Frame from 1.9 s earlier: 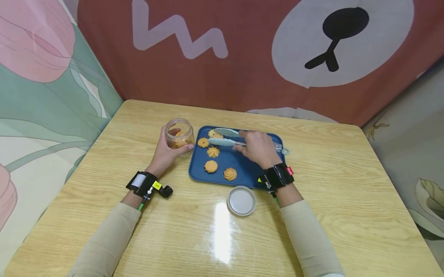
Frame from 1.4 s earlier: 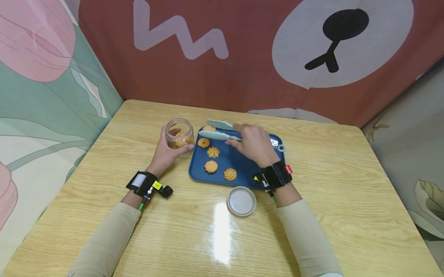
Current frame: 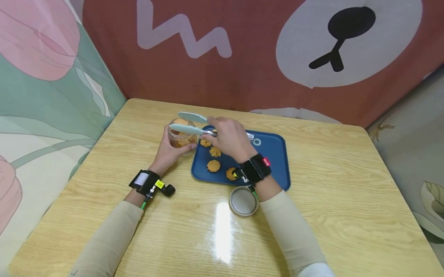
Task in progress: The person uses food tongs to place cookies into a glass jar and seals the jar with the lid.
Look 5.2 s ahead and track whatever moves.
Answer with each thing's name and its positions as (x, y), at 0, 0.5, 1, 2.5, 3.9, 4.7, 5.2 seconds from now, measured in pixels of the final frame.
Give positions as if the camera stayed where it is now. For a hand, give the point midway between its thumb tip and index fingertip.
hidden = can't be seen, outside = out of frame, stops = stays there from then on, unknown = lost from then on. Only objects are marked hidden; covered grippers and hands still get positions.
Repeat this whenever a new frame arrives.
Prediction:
light blue food tongs: (211, 129) (213, 129) (227, 131) (251, 153) (247, 149) (240, 134) (228, 129)
star-shaped ridged cookie: (215, 152) (215, 152) (215, 152) (215, 152) (217, 146) (205, 129) (191, 123)
right hand: (205, 128) (207, 128) (222, 130) (245, 155) (241, 149) (232, 134) (220, 129)

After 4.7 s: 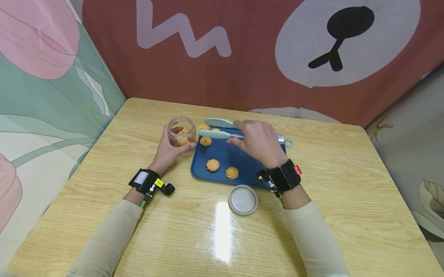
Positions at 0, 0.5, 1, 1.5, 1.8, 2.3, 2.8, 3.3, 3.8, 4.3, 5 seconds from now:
light blue food tongs: (240, 133) (228, 128) (214, 126) (213, 126) (218, 127) (234, 138) (246, 157) (249, 164) (248, 163) (250, 160) (250, 151)
star-shaped ridged cookie: (205, 128) (191, 122) (181, 121) hidden hidden hidden hidden hidden hidden hidden hidden
round scalloped cookie: (213, 165) (213, 165) (213, 165) (213, 165) (213, 165) (213, 165) (213, 165) (213, 165) (213, 165) (213, 162) (212, 151)
right hand: (232, 133) (219, 128) (207, 126) (205, 128) (210, 129) (226, 138) (239, 159) (241, 166) (241, 166) (242, 163) (241, 153)

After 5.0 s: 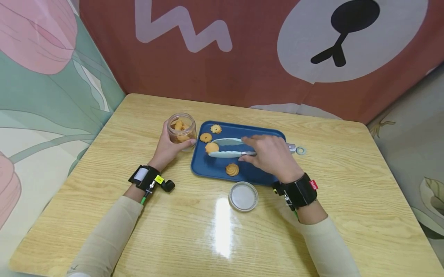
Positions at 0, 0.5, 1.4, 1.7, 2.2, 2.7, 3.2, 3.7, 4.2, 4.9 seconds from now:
light blue food tongs: (251, 148) (251, 144) (240, 129) (232, 124) (218, 120) (217, 119) (235, 123) (255, 143) (266, 162) (269, 163)
round scalloped cookie: (212, 148) (212, 143) (198, 127) (190, 121) (179, 119) hidden hidden hidden hidden hidden
right hand: (242, 150) (242, 146) (229, 130) (221, 125) (209, 121) (209, 120) (225, 125) (245, 145) (254, 164) (258, 166)

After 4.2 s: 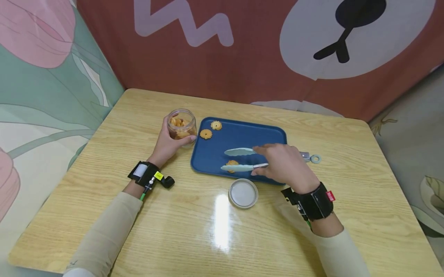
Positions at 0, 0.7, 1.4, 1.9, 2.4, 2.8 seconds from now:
light blue food tongs: (266, 159) (270, 160) (266, 151) (261, 143) (250, 129) (235, 122)
swirl cookie: (232, 165) (233, 164) (228, 151) (222, 141) (211, 126) (197, 117)
right hand: (254, 162) (258, 164) (255, 153) (250, 144) (239, 129) (226, 122)

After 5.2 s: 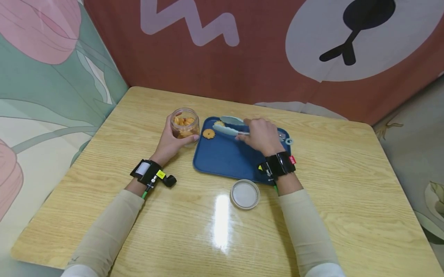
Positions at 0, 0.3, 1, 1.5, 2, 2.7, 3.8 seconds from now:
light blue food tongs: (249, 131) (249, 131) (250, 132) (249, 133) (250, 131) (247, 124) (228, 124)
pale flower-shaped cookie: (219, 125) (219, 125) (219, 125) (219, 125) (219, 121) (212, 112) (187, 116)
right hand: (241, 130) (241, 131) (243, 133) (243, 132) (243, 128) (240, 122) (218, 122)

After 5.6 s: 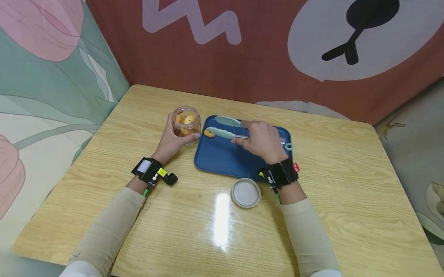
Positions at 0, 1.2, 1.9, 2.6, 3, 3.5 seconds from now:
light blue food tongs: (246, 134) (246, 136) (247, 122) (227, 117) (228, 117) (241, 120)
golden ring cookie: (210, 133) (212, 129) (208, 109) (186, 109) (187, 112) (187, 115)
right hand: (238, 133) (238, 134) (238, 121) (217, 117) (219, 117) (232, 117)

